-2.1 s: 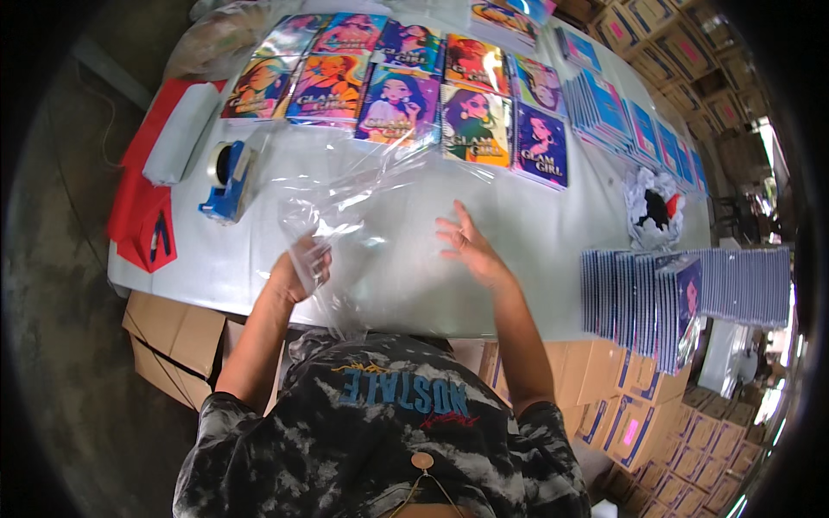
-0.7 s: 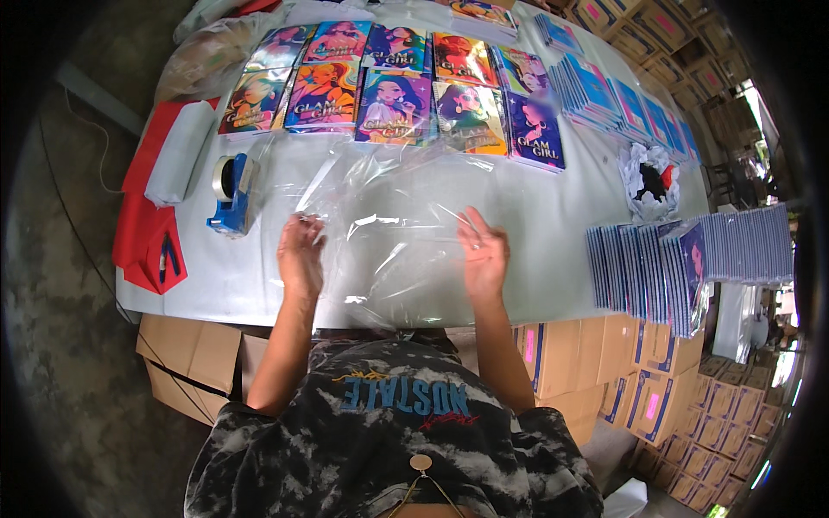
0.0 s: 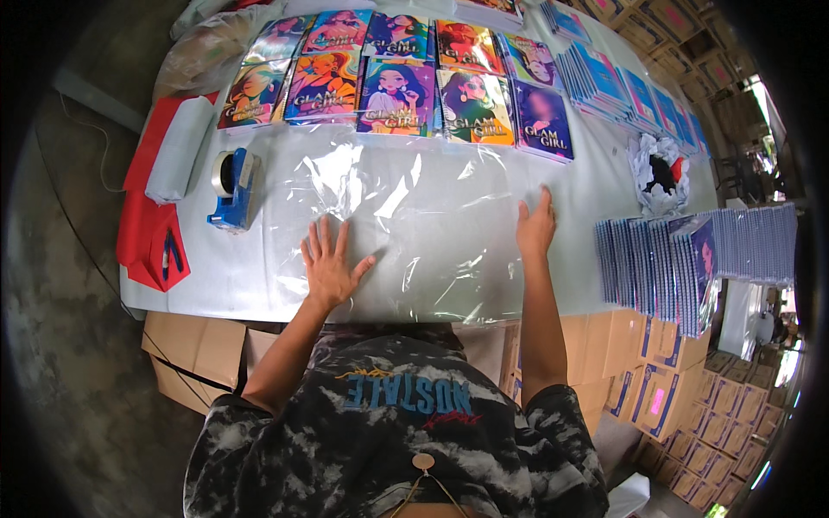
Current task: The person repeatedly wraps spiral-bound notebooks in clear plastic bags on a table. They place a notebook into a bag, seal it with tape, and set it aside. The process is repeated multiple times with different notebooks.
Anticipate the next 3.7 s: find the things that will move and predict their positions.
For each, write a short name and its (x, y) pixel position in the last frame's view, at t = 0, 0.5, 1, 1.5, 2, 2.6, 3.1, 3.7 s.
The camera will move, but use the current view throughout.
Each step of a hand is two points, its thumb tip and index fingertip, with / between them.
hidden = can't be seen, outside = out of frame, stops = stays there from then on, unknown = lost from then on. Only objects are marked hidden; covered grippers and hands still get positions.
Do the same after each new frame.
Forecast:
purple notebook with girl in white: (396, 97) (396, 97) (407, 90) (388, 16) (383, 204) (383, 204) hidden hidden
dark violet notebook with blue back: (541, 120) (541, 120) (548, 115) (557, 84) (437, 235) stops
cream and yellow notebook with green-haired girl: (475, 109) (475, 109) (475, 109) (475, 109) (475, 109) (483, 70) (377, 223) (420, 237)
orange notebook with ponytail girl: (323, 85) (323, 85) (323, 85) (323, 85) (323, 85) (323, 87) (317, 108) (371, 244)
left hand: (372, 259)/(343, 223) (347, 297)/(313, 259) (381, 111)/(352, 101) (353, 49)/(334, 35) (324, 167)/(304, 152) (324, 88)/(282, 82) (279, 110)/(282, 114) (285, 82)/(248, 76)
right hand: (523, 202)/(542, 192) (439, 323)/(464, 275) (538, 135)/(552, 127) (570, 114)/(565, 115) (484, 149)/(494, 133) (494, 69)/(491, 56) (435, 229)/(414, 216) (458, 61)/(475, 50)

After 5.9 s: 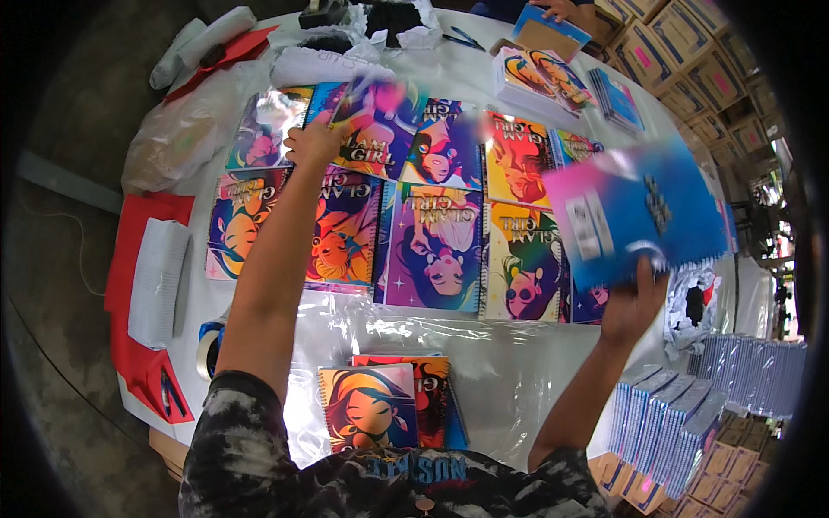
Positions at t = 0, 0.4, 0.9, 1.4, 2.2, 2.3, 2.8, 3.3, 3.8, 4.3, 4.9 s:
pink and blue notebook: (376, 126) (379, 130) (309, 436) (408, 421) hidden hidden hidden hidden hidden hidden hidden
blue and green notebook: (637, 214) (649, 357) (415, 458) hidden hidden hidden hidden hidden hidden hidden hidden
pastel notebook with blue-pink back: (576, 148) (576, 148) (576, 148) (576, 148) (576, 148) (582, 173) (370, 412) (377, 415) (383, 472) hidden hidden
stack of spiral notebooks: hidden hidden hidden hidden hidden hidden (381, 416) (384, 405) (383, 463) (407, 501) (408, 420)
left hand: (345, 121)/(319, 122) (330, 118)/(298, 115) (309, 447)/(305, 442) (325, 438)/(315, 433) (413, 417)/(420, 394) (415, 415)/(421, 393) (343, 398)/(306, 366) (351, 388)/(310, 361) (361, 476)/(306, 429) outside/(339, 455) (393, 458)/(374, 427)
right hand: (640, 262)/(653, 240) (640, 421)/(660, 403) (467, 465)/(460, 468) (466, 399)/(447, 393) (598, 197)/(609, 212) (612, 190)/(621, 197) (439, 427)/(448, 391) (407, 393)/(452, 367) (425, 492)/(445, 440) outside/(476, 463) (415, 452)/(440, 417)

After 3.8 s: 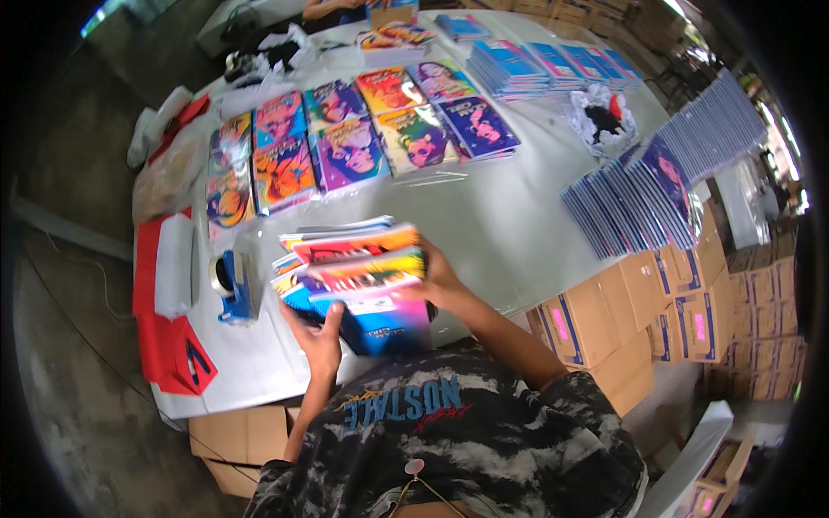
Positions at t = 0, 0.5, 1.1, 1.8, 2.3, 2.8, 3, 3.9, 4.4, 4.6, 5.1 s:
clear plastic wrapping sheet: (402, 253) (402, 253) (402, 253) (402, 253) (386, 272) (395, 271) (390, 278) (389, 281) (362, 291) (362, 292) (377, 281)
stack of spiral notebooks: (356, 282) (380, 297) (381, 270) (376, 263) (376, 263) (392, 252) (382, 260) stops
left hand: (343, 304)/(294, 286) (371, 342)/(318, 283) (384, 316)/(360, 294) (306, 298)/(290, 300) (314, 308)/(314, 317) (368, 272)/(363, 284) (399, 271)/(393, 277) (394, 271)/(394, 292) (293, 324)/(291, 332) (294, 312)/(290, 317) (344, 303)/(339, 311)
right hand: (398, 290)/(396, 240) (416, 316)/(418, 233) (399, 299)/(407, 261) (476, 242)/(488, 231) (474, 230)/(476, 231) (427, 245)/(434, 256) (410, 263)/(422, 275) (399, 266)/(415, 276) (388, 272)/(410, 275) (388, 271)/(409, 274) (423, 242)/(429, 257)

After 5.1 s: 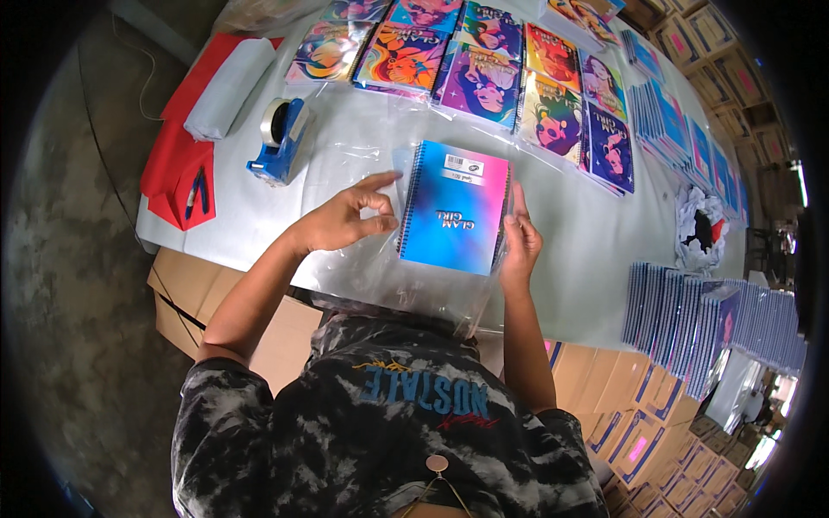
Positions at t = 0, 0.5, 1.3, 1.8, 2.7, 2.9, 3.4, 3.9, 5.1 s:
clear plastic wrapping sheet: (434, 223) (443, 221) (446, 217) (451, 217) (448, 220) stops
left hand: (394, 228)/(383, 232) (479, 259)/(481, 258) (417, 151)/(402, 145) (367, 167)/(370, 174) (440, 233)/(434, 231) (453, 253)/(465, 215) (441, 88)/(436, 80) (437, 211)/(441, 173) (402, 168)/(402, 175)
right hand: (505, 217)/(499, 234) (489, 223)/(478, 225) (511, 235)/(501, 239) (514, 232)/(511, 249) (478, 232)/(475, 245) (456, 232)/(452, 236) (439, 225)/(445, 229) (438, 219)/(441, 221) (449, 239)/(462, 156)

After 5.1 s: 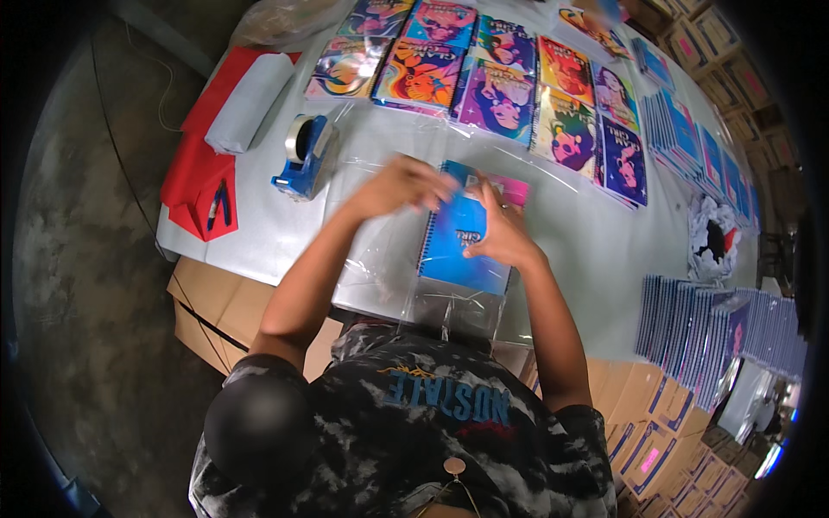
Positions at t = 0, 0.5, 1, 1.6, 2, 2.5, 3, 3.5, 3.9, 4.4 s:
clear plastic wrapping sheet: (466, 240) (474, 233) (500, 216) (490, 213) (495, 203) (493, 196) (487, 205) (480, 203) (494, 206) (485, 213)
stack of spiral notebooks: (474, 229) (475, 226) (502, 214) (491, 206) (494, 198) (494, 195) (495, 196) (487, 199) (497, 203) (487, 206)
left hand: (426, 185)/(426, 192) (455, 208)/(437, 189) (451, 176)/(465, 175) (448, 210)/(431, 164) (496, 235)/(503, 197) (507, 161)/(517, 135) (341, 180)/(330, 157) (281, 166)/(290, 173) (294, 155)/(307, 164) (463, 232)/(449, 250)
right hand: (470, 254)/(484, 174) (500, 228)/(535, 207) (551, 212)/(547, 202) (526, 210)/(550, 196) (529, 212)/(554, 192) (499, 222)/(501, 193) (498, 221)/(498, 223) (502, 218)/(501, 227) (505, 220)/(503, 228) (492, 232)/(493, 192)

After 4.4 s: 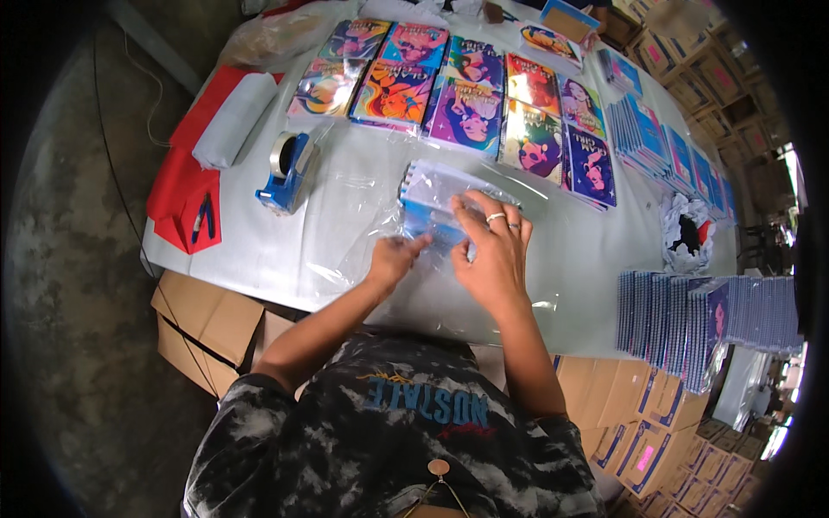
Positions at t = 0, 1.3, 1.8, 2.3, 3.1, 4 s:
clear plastic wrapping sheet: (453, 218) (442, 208) (446, 202) (446, 199) (442, 207) (441, 208)
stack of spiral notebooks: (456, 211) (441, 208) (445, 199) stops
left hand: (435, 239)/(423, 257) (386, 209)/(373, 168) (451, 220)/(456, 190) (437, 109)/(445, 102) (310, 199)/(307, 190) (401, 215)/(403, 242)
right hand: (460, 233)/(459, 195) (418, 256)/(425, 219) (483, 225)/(504, 197) (441, 224)/(447, 194) (451, 225)/(453, 231) (452, 225)/(456, 228)

